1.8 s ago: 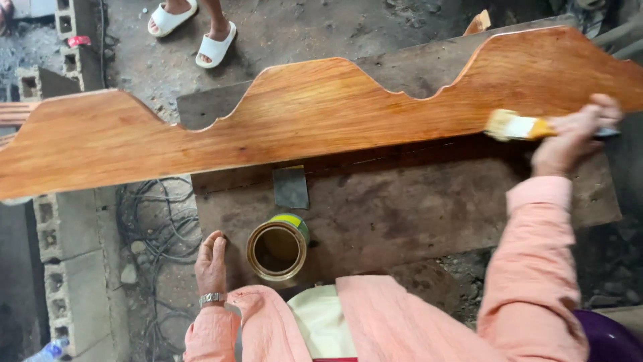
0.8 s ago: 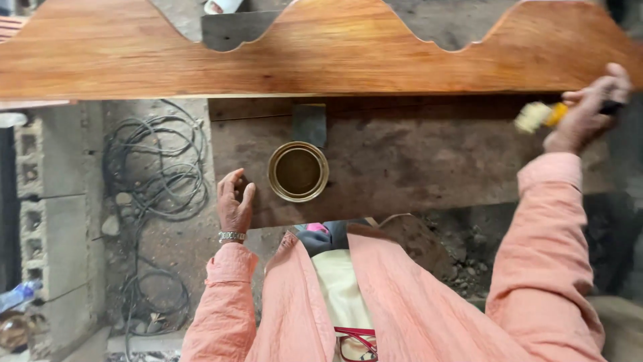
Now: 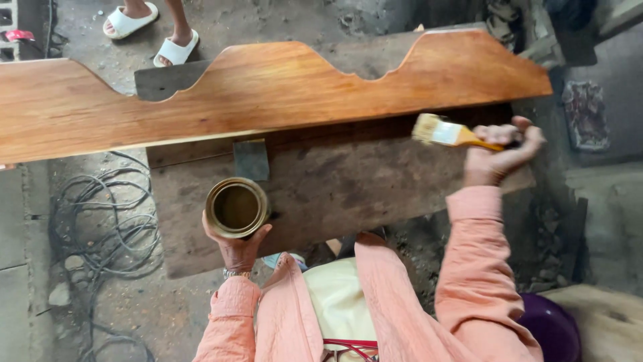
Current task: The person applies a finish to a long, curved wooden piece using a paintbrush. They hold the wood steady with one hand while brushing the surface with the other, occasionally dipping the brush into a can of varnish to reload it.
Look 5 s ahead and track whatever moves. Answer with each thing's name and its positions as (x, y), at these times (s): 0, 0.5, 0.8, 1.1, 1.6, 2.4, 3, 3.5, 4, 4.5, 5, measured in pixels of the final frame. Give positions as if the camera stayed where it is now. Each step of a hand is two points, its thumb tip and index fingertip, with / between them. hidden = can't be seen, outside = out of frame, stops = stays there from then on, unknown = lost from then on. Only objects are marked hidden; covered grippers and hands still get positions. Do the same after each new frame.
yellow-handled paintbrush: (465, 137) (425, 82) (578, 66) (599, 34) (456, 42) (458, 16) (590, 43) (538, 93) (561, 69) (501, 25) (568, 51)
green and yellow varnish can: (237, 208) (273, 193) (278, 197) stops
left hand: (268, 226)/(204, 214) (302, 197)/(269, 192) (318, 207)/(286, 213) (333, 198)/(302, 211) (326, 193)/(295, 213) (328, 190)/(295, 211) (426, 101)/(414, 82) (460, 74)/(454, 48) (491, 84)/(489, 62) (367, 105)/(340, 87) (370, 102)/(338, 87)
right hand: (531, 128)/(517, 124) (448, 47)/(438, 59) (638, 32)/(604, 46) outside/(626, 21) (491, 11)/(475, 23) outside (634, 34)/(628, 46) (576, 99)/(561, 102) (567, 65)/(563, 62) (488, 19)/(492, 17) (556, 46)/(564, 48)

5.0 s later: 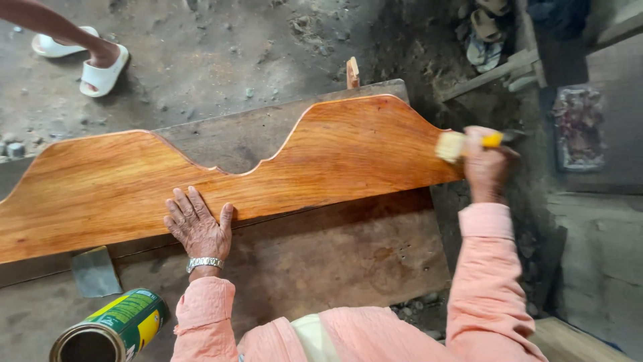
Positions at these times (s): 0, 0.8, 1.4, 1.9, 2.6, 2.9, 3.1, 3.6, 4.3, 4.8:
yellow-handled paintbrush: (480, 142) (363, 115) (320, 170) (479, 168) (339, 206) (499, 152) (385, 135) (412, 102) (418, 124) (374, 165)
left hand: (231, 208)/(191, 190) (229, 208)/(191, 190) (217, 208)/(191, 189) (199, 211)/(167, 195) stops
right hand: (466, 134)/(476, 137) (357, 118)/(350, 114) (302, 169)/(302, 162) (475, 156)/(467, 154) (323, 201)/(319, 195) (495, 141)/(495, 134) (380, 133)/(386, 136) (410, 103)/(414, 99) (407, 117)/(410, 116) (373, 158)/(371, 156)

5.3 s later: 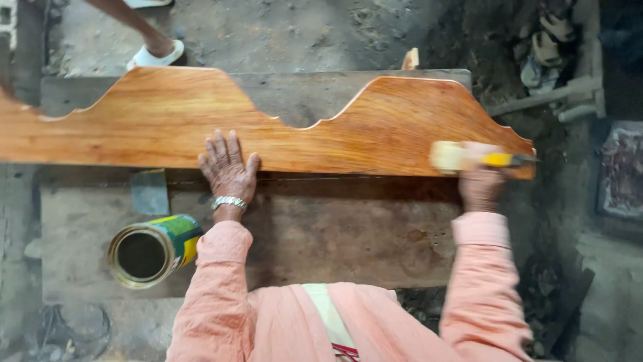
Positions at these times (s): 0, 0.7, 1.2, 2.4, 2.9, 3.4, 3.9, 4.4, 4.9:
yellow-handled paintbrush: (480, 158) (346, 96) (416, 104) (204, 157) (321, 158) (230, 150) (254, 123) (330, 159) (174, 169)
left hand: (256, 158)/(232, 135) (260, 265)/(255, 241) (149, 306)/(141, 303) (89, 265)/(60, 256) (70, 265)/(36, 254) (67, 263)/(32, 253) (67, 261)/(30, 252) (69, 263)/(31, 255) (65, 266)/(30, 256)
right hand: (471, 151)/(474, 148) (343, 89)/(345, 86) (414, 100)/(412, 106) (195, 151)/(200, 151) (309, 150)/(320, 155) (220, 149)/(226, 145) (245, 122)/(253, 130) (319, 149)/(328, 151) (163, 162)/(168, 155)

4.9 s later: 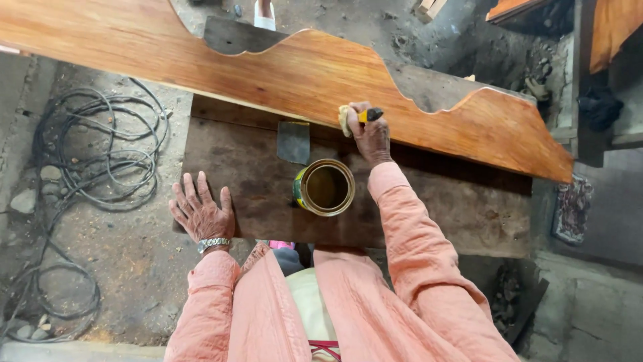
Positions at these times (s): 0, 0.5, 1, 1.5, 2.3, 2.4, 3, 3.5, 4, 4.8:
yellow-handled paintbrush: (360, 118) (483, 137) (441, 127) (420, 114) (391, 108) (340, 77) (436, 127) (262, 89) (448, 129) (384, 171)
green and yellow varnish can: (323, 187) (323, 187) (323, 187) (327, 183) (277, 158) (255, 153) (203, 162) (235, 166) (246, 176) (248, 168)
gray sandpaper piece: (293, 142) (293, 142) (293, 142) (293, 142) (293, 142) (293, 142) (293, 142) (293, 142) (293, 142) (368, 189)
left hand: (227, 189)/(200, 173) (230, 189)/(204, 172) (312, 222)/(269, 176) (335, 200)/(305, 157) (282, 181)/(263, 126) (265, 176)/(239, 121) (219, 186)/(174, 133) (234, 192)/(212, 133) (260, 194)/(227, 142) (271, 185)/(225, 147)
right hand: (355, 109)/(357, 105) (480, 126)/(478, 134) (432, 119)/(437, 111) (416, 102)/(419, 107) (388, 93)/(390, 99) (333, 68)/(334, 73) (433, 112)/(431, 113) (250, 82)/(251, 78) (441, 114)/(436, 112) (380, 160)/(372, 158)

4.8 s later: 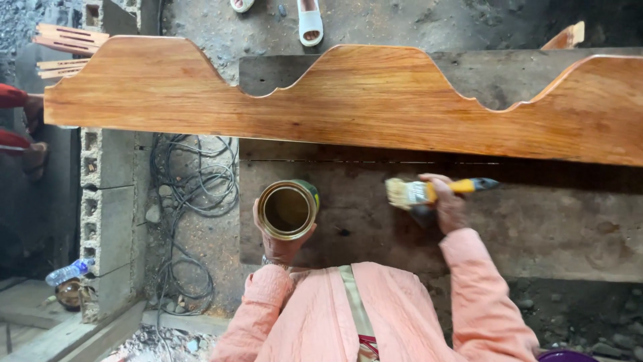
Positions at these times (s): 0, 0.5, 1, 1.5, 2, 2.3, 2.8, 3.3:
yellow-handled paintbrush: (440, 189) (479, 192) (352, 204) (280, 202) (290, 203) (292, 203) (295, 200) (317, 185)
green and yellow varnish can: (288, 208) (301, 195) (300, 194) (297, 193) (303, 190) (305, 190) (302, 189) (308, 189)
gray sandpaper piece: (421, 212) (470, 219) stops
left hand: (313, 222)/(262, 198) (319, 214)/(273, 187) (313, 214)/(265, 182) (302, 208)/(263, 178) (302, 213)/(269, 177) (306, 215)/(271, 177) (298, 209)/(267, 176) (310, 215)/(271, 174)
right hand: (433, 178)/(424, 174) (472, 182)/(467, 169) (341, 207)/(344, 183) (269, 205)/(268, 195) (275, 206)/(276, 196) (275, 206)/(279, 194) (281, 203)/(283, 191) (320, 178)/(315, 174)

